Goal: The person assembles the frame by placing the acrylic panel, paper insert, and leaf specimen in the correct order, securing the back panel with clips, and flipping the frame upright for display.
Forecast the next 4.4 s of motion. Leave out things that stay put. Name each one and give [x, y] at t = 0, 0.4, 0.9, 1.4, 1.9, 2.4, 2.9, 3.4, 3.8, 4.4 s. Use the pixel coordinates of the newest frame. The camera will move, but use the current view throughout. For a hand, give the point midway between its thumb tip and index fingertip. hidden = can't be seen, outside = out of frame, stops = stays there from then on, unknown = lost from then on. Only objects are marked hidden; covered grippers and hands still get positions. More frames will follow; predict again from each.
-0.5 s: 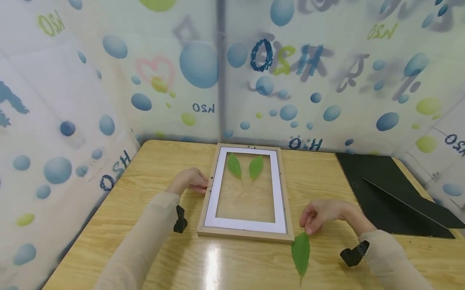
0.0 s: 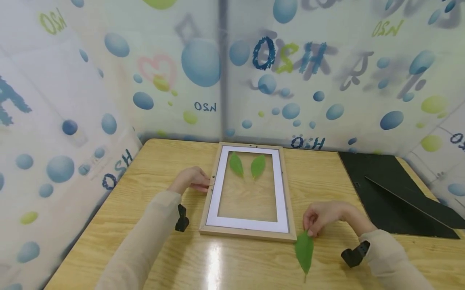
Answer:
large green leaf: [304, 251] [305, 233] [309, 220] [281, 201] [253, 195] [249, 197] stops
right hand: [304, 234] [304, 219] [305, 203] [281, 189] [250, 183] [245, 184] [245, 181] [248, 178] [250, 184] [246, 201]

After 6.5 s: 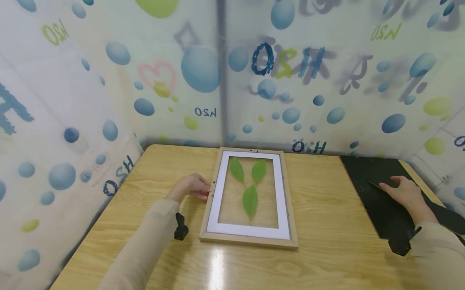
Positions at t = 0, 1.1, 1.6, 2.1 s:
black back panel with stand: [395, 199] hidden hidden [357, 203]

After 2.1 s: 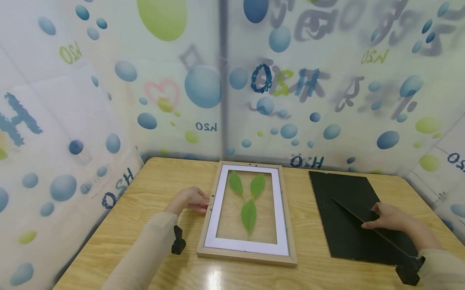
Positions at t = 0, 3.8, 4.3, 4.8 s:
black back panel with stand: [353, 215] hidden hidden [318, 193]

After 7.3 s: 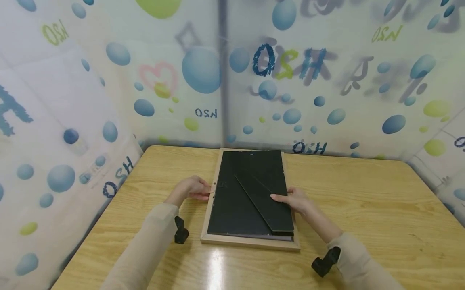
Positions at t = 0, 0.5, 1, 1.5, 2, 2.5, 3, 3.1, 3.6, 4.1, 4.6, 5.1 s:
right hand: [273, 194] [276, 195] [271, 198] [280, 191] [285, 198] stops

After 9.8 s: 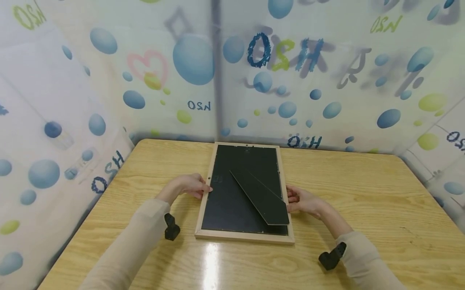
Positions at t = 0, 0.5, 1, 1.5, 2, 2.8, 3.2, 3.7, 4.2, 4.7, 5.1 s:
right hand: [278, 197] [278, 202] [280, 203] [281, 200] [282, 202] [280, 185] [278, 175] [276, 173] [273, 173] [273, 173] [275, 168]

